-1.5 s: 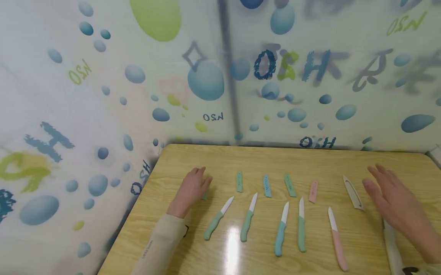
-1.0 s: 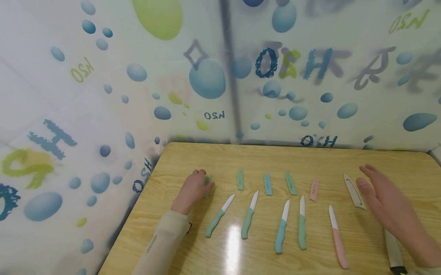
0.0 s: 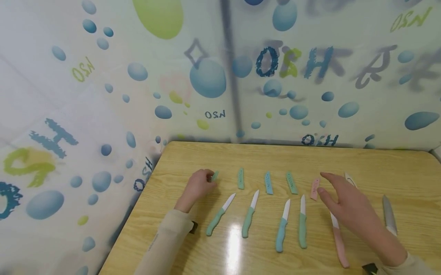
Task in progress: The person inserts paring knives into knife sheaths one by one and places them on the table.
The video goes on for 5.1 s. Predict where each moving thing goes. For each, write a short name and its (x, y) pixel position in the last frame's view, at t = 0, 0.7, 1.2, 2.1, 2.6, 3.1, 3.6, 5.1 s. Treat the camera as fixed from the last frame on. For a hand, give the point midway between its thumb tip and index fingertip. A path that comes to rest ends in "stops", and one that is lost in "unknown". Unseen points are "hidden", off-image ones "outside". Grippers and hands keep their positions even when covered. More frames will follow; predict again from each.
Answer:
green knife sheath: (214, 177) (212, 182) (209, 181) (209, 181) (209, 179) (208, 172) (222, 175) (238, 179)
green-handled paring knife: (221, 213) (221, 213) (221, 213) (227, 218) (225, 212) (240, 205) (257, 204) (271, 206)
left hand: (211, 179) (210, 177) (205, 176) (206, 175) (205, 172) (204, 166) (218, 169) (235, 173)
right hand: (316, 182) (255, 201) (220, 214) (217, 223) (224, 217) (237, 207) (254, 207) (264, 209)

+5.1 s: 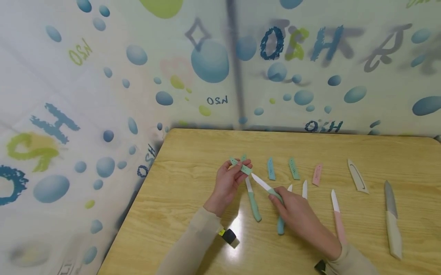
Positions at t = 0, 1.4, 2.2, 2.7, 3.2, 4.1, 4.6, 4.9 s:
green knife sheath: (241, 167) (249, 169) (257, 173) (258, 173) (256, 171) (230, 171) (225, 176) (225, 176)
green-handled paring knife: (273, 192) (269, 190) (269, 188) (269, 187) (267, 188) (239, 186) (233, 189) (230, 189)
left hand: (238, 161) (248, 163) (255, 166) (256, 167) (254, 165) (226, 162) (223, 167) (223, 168)
right hand: (267, 195) (263, 195) (262, 191) (262, 190) (261, 188) (256, 198) (250, 203) (252, 203)

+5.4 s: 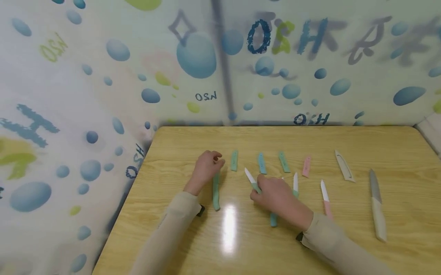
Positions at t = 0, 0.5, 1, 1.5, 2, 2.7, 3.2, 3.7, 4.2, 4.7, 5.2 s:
green-handled paring knife: (256, 186) (259, 186) (262, 184) (265, 178) (268, 176) (268, 175) (269, 177) stops
left hand: (219, 158) (233, 156) (232, 157) (235, 150) (235, 148) (233, 148) stops
right hand: (255, 192) (258, 190) (261, 188) (264, 183) (266, 177) (263, 179) (264, 181) stops

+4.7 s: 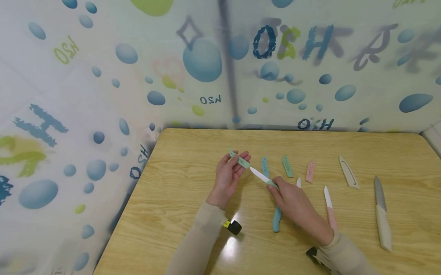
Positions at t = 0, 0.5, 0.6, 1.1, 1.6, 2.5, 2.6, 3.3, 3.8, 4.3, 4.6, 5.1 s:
green knife sheath: (240, 160) (240, 161) (241, 161) (242, 164) (244, 166) (249, 169) (250, 170) (258, 172) (258, 173) (248, 172) (242, 173) (236, 171)
green-handled paring knife: (270, 183) (270, 183) (270, 182) (269, 184) (269, 184) (267, 184) (267, 185) (269, 183) (269, 184) (256, 187) (243, 189) (237, 185)
left hand: (234, 153) (235, 154) (235, 154) (237, 155) (239, 157) (244, 161) (245, 161) (251, 163) (251, 163) (245, 162) (241, 163) (235, 162)

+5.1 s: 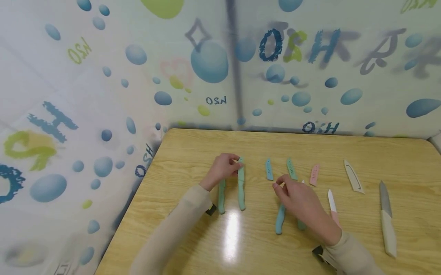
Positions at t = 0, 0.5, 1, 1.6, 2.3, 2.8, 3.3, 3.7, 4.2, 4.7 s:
green-handled paring knife: (241, 186) (239, 188) (238, 186) (232, 188) stops
blue knife sheath: (269, 170) (269, 170) (269, 170) (269, 170) (269, 170) (273, 163) (261, 159) (253, 156) (242, 159) (235, 162)
blue-handled paring knife: (283, 209) (283, 209) (283, 209) (283, 209) (283, 209) (283, 209) (283, 209) (283, 209) (273, 202) (264, 200)
left hand: (239, 163) (235, 166) (233, 166) (256, 159) (267, 165) (265, 167) (261, 154) (253, 151) (243, 154) (238, 156)
right hand: (271, 185) (276, 183) (283, 181) (290, 182) (293, 181) (291, 182) (286, 198) (282, 207) (279, 210) (276, 213)

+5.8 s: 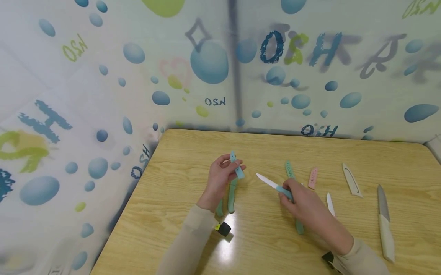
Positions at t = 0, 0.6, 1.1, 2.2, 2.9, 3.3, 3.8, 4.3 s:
blue knife sheath: (236, 166) (238, 165) (240, 166) (242, 166) (244, 167) (247, 169) (251, 171) (254, 172)
left hand: (235, 159) (235, 159) (237, 160) (239, 161) (240, 161) (243, 163) (247, 165) (251, 166)

